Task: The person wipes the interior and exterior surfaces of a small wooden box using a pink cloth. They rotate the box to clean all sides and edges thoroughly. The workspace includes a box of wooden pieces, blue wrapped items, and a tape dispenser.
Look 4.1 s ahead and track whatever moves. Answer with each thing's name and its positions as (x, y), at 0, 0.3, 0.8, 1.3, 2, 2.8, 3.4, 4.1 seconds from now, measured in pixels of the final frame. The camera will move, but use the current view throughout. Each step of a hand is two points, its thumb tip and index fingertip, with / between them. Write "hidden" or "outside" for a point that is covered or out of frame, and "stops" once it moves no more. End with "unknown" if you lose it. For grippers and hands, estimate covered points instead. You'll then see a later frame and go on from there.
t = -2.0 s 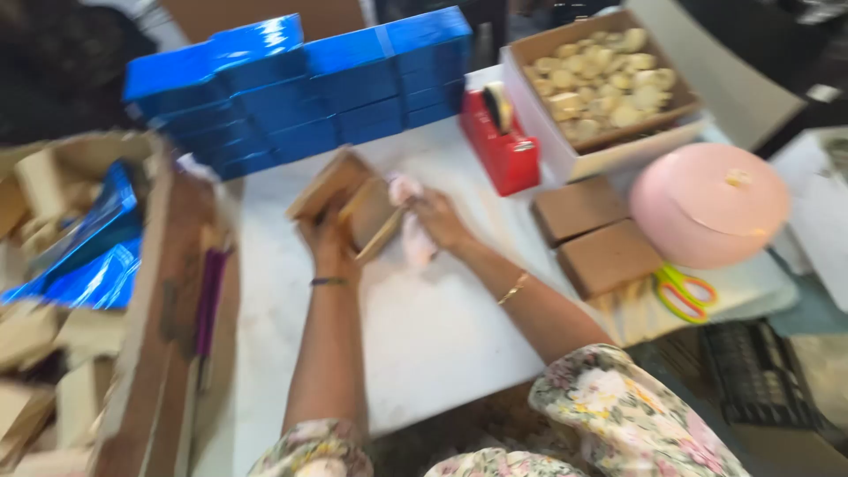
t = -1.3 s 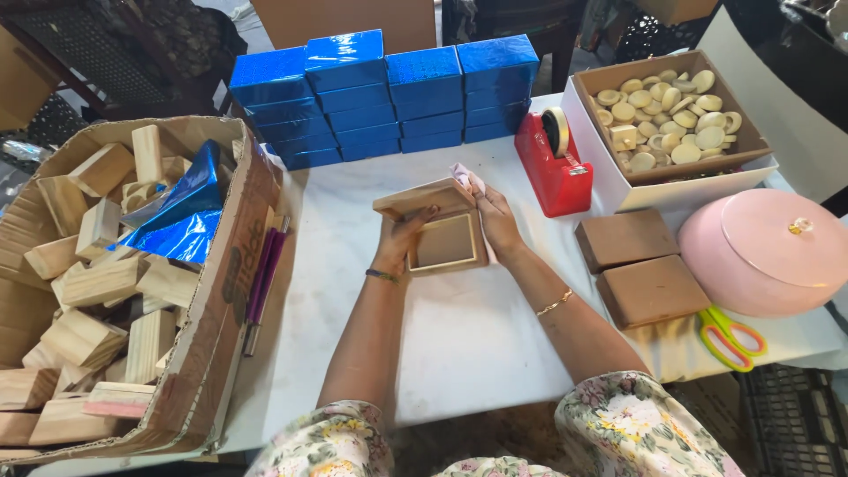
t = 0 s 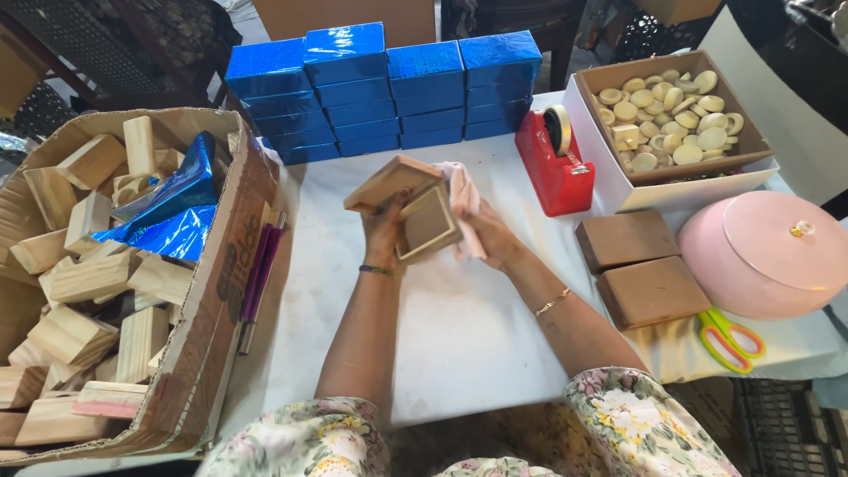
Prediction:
small hinged wooden box: (411, 208) (431, 221) (407, 208) (409, 205) (420, 188) (454, 192) (388, 180) (404, 186)
pink cloth: (462, 201) (480, 196) (459, 201) (462, 193) (475, 183) (503, 172) (442, 190) (428, 206)
left hand: (406, 193)/(396, 182) (432, 204)/(419, 189) (400, 195)/(390, 189) (406, 193)/(394, 186) (404, 192)/(403, 188) (431, 196)/(431, 196) (359, 189)/(373, 183) (387, 186)/(387, 175)
right hand: (461, 205)/(447, 185) (471, 190)/(462, 185) (466, 195)/(455, 201) (466, 194)/(455, 194) (472, 191)/(473, 175) (510, 171)/(500, 164) (434, 213)/(433, 206) (435, 231)/(432, 213)

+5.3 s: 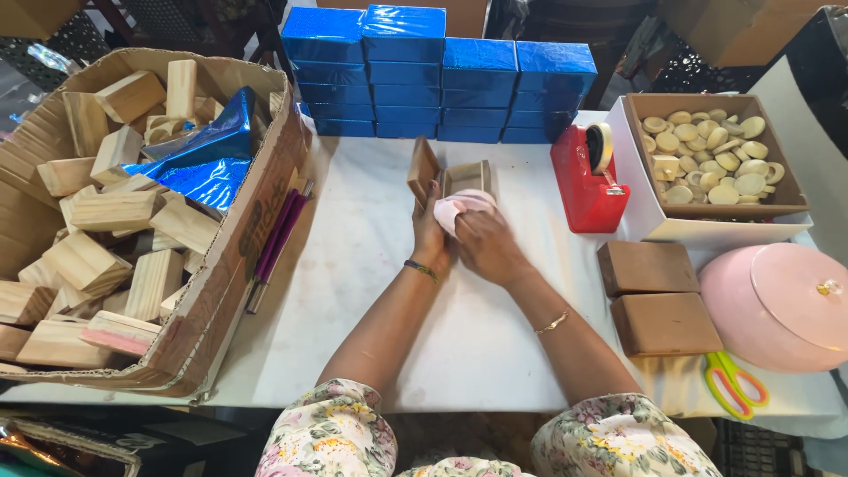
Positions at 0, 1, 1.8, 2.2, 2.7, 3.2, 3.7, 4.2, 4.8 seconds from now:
pink cloth: (460, 207) (479, 191) (465, 214) (465, 228) (465, 218) (476, 206) (471, 211) (472, 213) (463, 230)
right hand: (459, 237)/(450, 213) (481, 224)/(468, 207) (472, 228)/(460, 220) (471, 237)/(458, 221) (480, 235)/(461, 216) (490, 222)/(476, 201) (486, 225)/(470, 210) (489, 225)/(472, 210) (477, 238)/(460, 223)

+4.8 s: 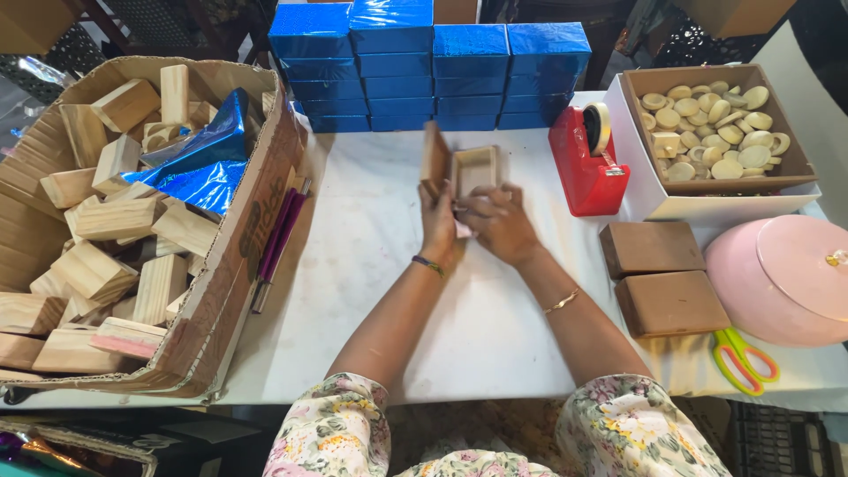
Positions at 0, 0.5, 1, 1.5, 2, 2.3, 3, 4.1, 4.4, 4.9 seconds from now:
small hinged wooden box: (458, 167) (458, 166) (451, 166) (431, 160) (473, 191) (482, 185) stops
pink cloth: (462, 225) (466, 224) (469, 216) (504, 189) (494, 214) (470, 222) (472, 221) (469, 227) (486, 211) (479, 217)
left hand: (444, 184)/(438, 178) (444, 184)/(440, 180) (441, 182)/(436, 178) (418, 171)/(410, 168) (458, 181)/(464, 187) (465, 186)/(462, 181) (461, 186)/(457, 185) (468, 191)/(457, 185) (473, 191)/(462, 184) (466, 199)/(456, 181)
right hand: (477, 233)/(459, 218) (475, 233)/(461, 219) (481, 227)/(466, 211) (515, 195)/(500, 179) (504, 213)/(496, 198) (470, 224)/(460, 205) (475, 221)/(474, 211) (467, 233)/(462, 214) (494, 202)/(498, 185) (480, 212)/(487, 198)

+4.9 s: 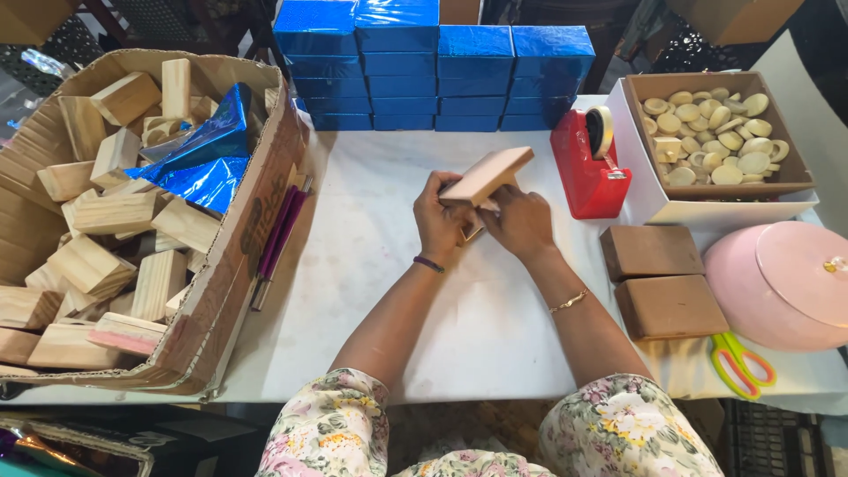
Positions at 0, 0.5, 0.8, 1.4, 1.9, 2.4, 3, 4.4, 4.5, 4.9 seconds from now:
small hinged wooden box: (484, 188) (489, 192) (491, 193) (478, 194) (475, 194) (475, 193) (472, 192) (479, 201) stops
left hand: (469, 198)/(460, 180) (486, 193)/(463, 182) (483, 190)/(471, 185) (463, 185)/(458, 185) (454, 184)/(452, 185) (455, 185)/(453, 187) (455, 185)/(451, 186) (474, 196)/(464, 190) stops
right hand: (483, 212)/(491, 199) (470, 228)/(476, 211) (488, 210)/(497, 197) (488, 220)/(485, 196) (489, 222)/(489, 209) (468, 233)/(472, 215) (481, 218)/(487, 204) (483, 226)/(479, 212) (500, 217)/(497, 202) (500, 222)/(496, 208)

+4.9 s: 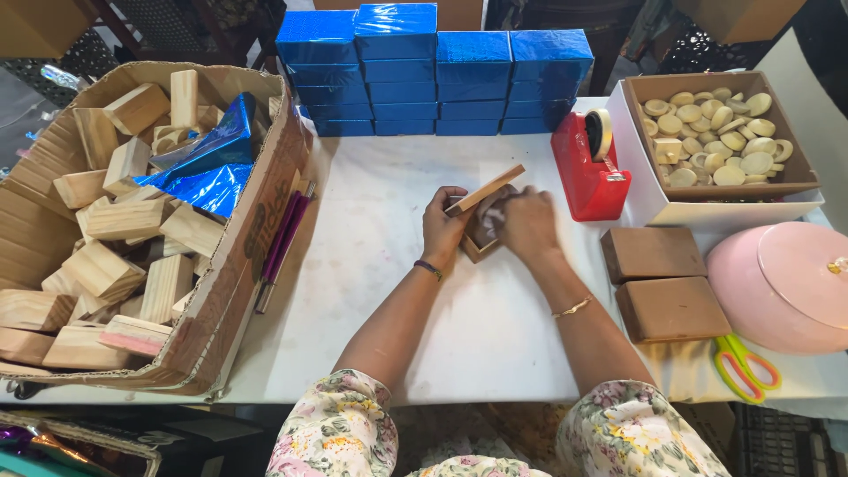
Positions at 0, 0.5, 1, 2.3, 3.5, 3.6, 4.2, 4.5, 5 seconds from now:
small hinged wooden box: (481, 208) (470, 197) (471, 188) (488, 183) (507, 195) (509, 202) (500, 206) stops
pink cloth: (492, 217) (482, 201) (480, 185) hidden (485, 206) (489, 202) (503, 195) (497, 213) (495, 209)
left hand: (476, 202)/(467, 195) (458, 188)/(456, 189) (459, 189)/(461, 180) (473, 195)/(470, 181) (466, 183)/(485, 182) (469, 182)/(488, 182) (488, 202)/(487, 185) (489, 218)/(487, 185) (477, 188)/(489, 203)
right hand: (498, 224)/(495, 210) (493, 224)/(485, 218) (484, 209)/(484, 183) (475, 215)/(487, 217) (477, 214)/(477, 193) (492, 212)/(484, 189) (503, 204)/(504, 186) (489, 214)/(493, 200) (488, 210)/(489, 198)

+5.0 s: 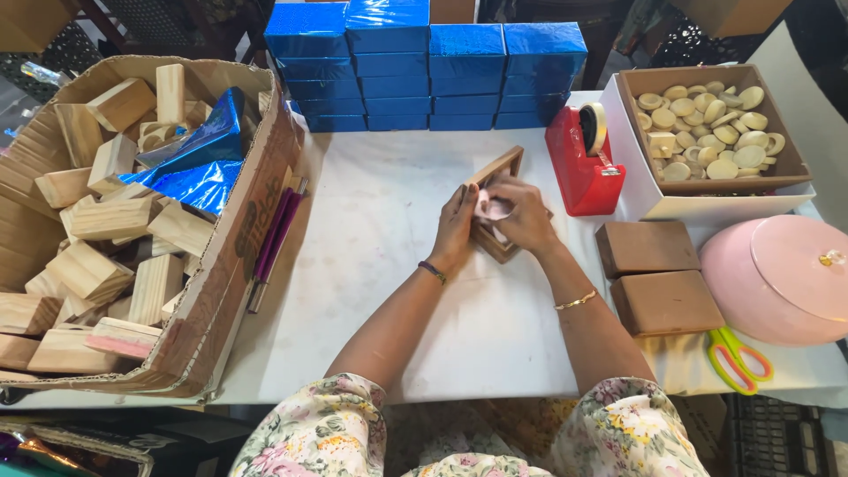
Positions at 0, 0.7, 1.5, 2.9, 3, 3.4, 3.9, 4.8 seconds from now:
pink cloth: (490, 207) (518, 190) (491, 211) (508, 214) (492, 212) (511, 201) (500, 204) (514, 196)
left hand: (472, 186)/(484, 201) (489, 213)/(495, 190) (494, 233)/(485, 175) (493, 239)/(495, 177) (492, 235)/(488, 176) (495, 235)/(497, 182) (492, 231)/(484, 174) (496, 232)/(492, 178)
right hand: (484, 208)/(484, 196) (517, 183)/(525, 168) (490, 210)/(489, 196) (499, 207)/(501, 198) (482, 218)/(484, 212) (509, 191)/(510, 182) (492, 208)/(492, 193) (503, 188)/(508, 178)

